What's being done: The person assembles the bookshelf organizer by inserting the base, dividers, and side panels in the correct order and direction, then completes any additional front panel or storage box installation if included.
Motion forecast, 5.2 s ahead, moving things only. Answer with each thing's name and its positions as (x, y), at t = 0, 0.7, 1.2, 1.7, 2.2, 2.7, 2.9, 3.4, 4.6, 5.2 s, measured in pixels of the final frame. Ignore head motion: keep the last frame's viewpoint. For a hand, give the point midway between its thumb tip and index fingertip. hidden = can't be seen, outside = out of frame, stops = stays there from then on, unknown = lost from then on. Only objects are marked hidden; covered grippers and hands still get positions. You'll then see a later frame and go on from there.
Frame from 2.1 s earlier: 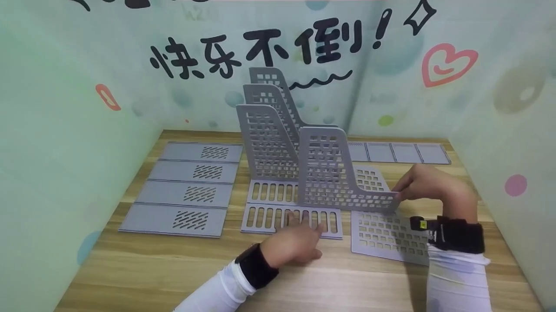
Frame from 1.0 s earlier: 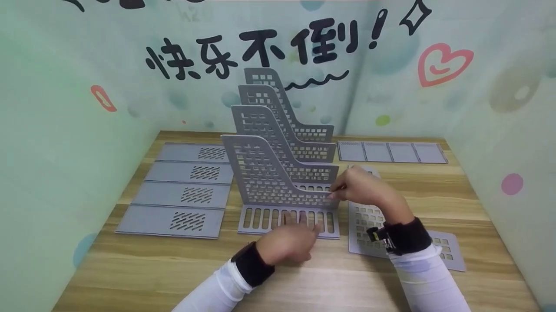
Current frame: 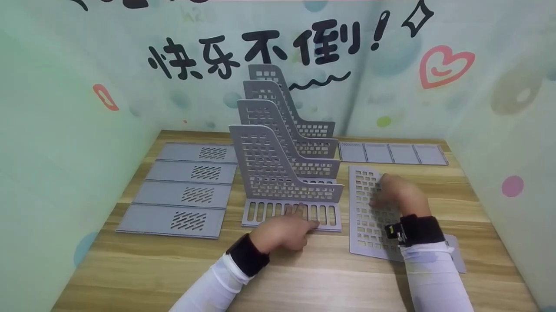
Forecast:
gray perforated side panel: (372, 224) (387, 206) (389, 195) (384, 197) (385, 204) (383, 200) (383, 198) (379, 200) (359, 200) (335, 202)
right hand: (375, 195) (392, 165) (398, 165) (388, 170) (393, 187) (392, 181) (391, 180) (387, 183) (384, 213) (366, 213)

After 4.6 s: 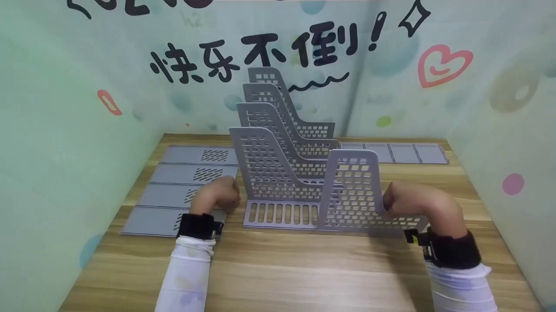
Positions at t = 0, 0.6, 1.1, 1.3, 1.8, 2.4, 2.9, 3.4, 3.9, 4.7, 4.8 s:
gray perforated divider: (274, 172) (274, 172) (274, 172) (274, 172) (274, 172) (267, 156) (256, 171) (286, 189) (299, 198) (303, 201) (304, 201)
gray perforated side panel: (356, 199) (334, 200) (294, 206) (279, 206) (280, 207) (282, 208) (264, 209) (315, 233) (321, 235) stops
gray organizer base with dividers: (299, 161) (297, 159) (300, 158) (304, 161) (304, 163) (303, 164) (297, 163) (315, 163) (318, 168) stops
large gray vented back panel: (184, 187) (184, 187) (184, 187) (184, 187) (184, 187) (184, 187) (184, 187) (184, 187) (184, 187) (199, 197) (199, 197)
left hand: (234, 196) (248, 191) (257, 200) (258, 202) (251, 185) (246, 129) (214, 139) (223, 176) (218, 183) (230, 195) (230, 195)
right hand: (384, 213) (366, 212) (329, 217) (314, 218) (319, 205) (342, 194) (344, 179) (372, 159) (365, 157) stops

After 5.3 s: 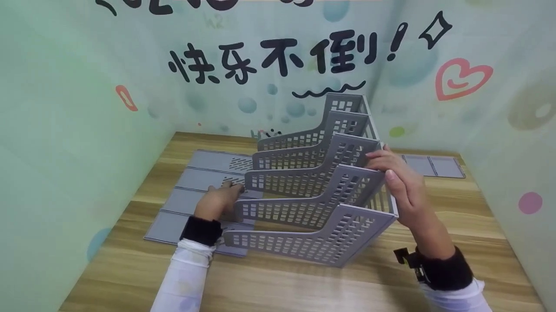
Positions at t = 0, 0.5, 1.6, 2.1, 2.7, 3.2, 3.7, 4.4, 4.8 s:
gray perforated divider: (323, 208) (327, 213) (351, 211) (362, 211) (366, 211) (362, 212) (360, 213) stops
gray perforated side panel: (328, 244) (336, 251) (359, 248) (367, 248) (371, 247) (368, 248) (367, 248) stops
gray organizer base with dividers: (328, 176) (330, 182) (349, 179) (356, 179) stops
large gray vented back panel: (208, 198) (215, 200) (234, 203) stops
left hand: (240, 198) (242, 201) (253, 217) (280, 241) (281, 243) (282, 208) (280, 210) (275, 191) (273, 192)
right hand: (377, 164) (377, 168) (403, 165) (410, 165) stops

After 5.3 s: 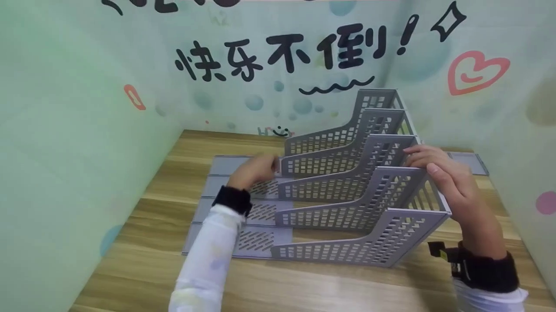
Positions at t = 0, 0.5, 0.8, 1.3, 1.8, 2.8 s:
left hand: (274, 171) (286, 162) (287, 165) (283, 146) (287, 142) (288, 144)

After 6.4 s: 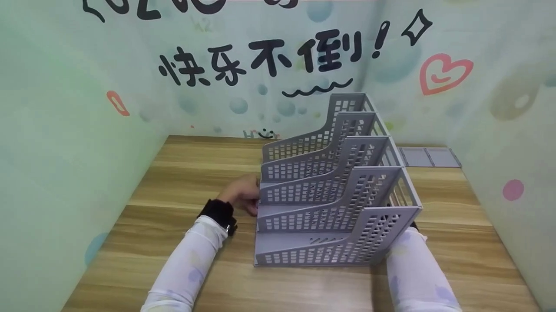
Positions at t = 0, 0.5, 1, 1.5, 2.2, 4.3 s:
gray perforated divider: (343, 212) (344, 214) (293, 204) (263, 188) stops
gray perforated side panel: (354, 247) (355, 251) (293, 242) (274, 240) stops
gray organizer base with dividers: (341, 180) (343, 182) (307, 174) (289, 178) stops
large gray vented back panel: (291, 211) (287, 213) (223, 176) (217, 204) stops
narrow gray front panel: (426, 157) (426, 157) (426, 157) (426, 157) (397, 165) hidden
left hand: (263, 193) (260, 190) (236, 136) (240, 105) (249, 95) (245, 153)

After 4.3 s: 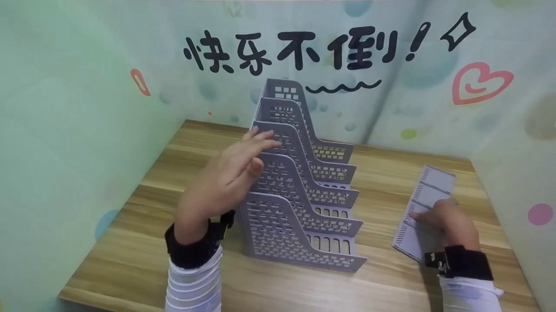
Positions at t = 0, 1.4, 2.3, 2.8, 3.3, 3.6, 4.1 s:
gray perforated divider: (282, 180) (282, 180) (314, 186) stops
gray perforated side panel: (285, 236) (285, 236) (310, 239) stops
gray organizer base with dividers: (306, 175) (306, 175) (331, 177) (336, 177) stops
left hand: (269, 145) (285, 156) (304, 163) stops

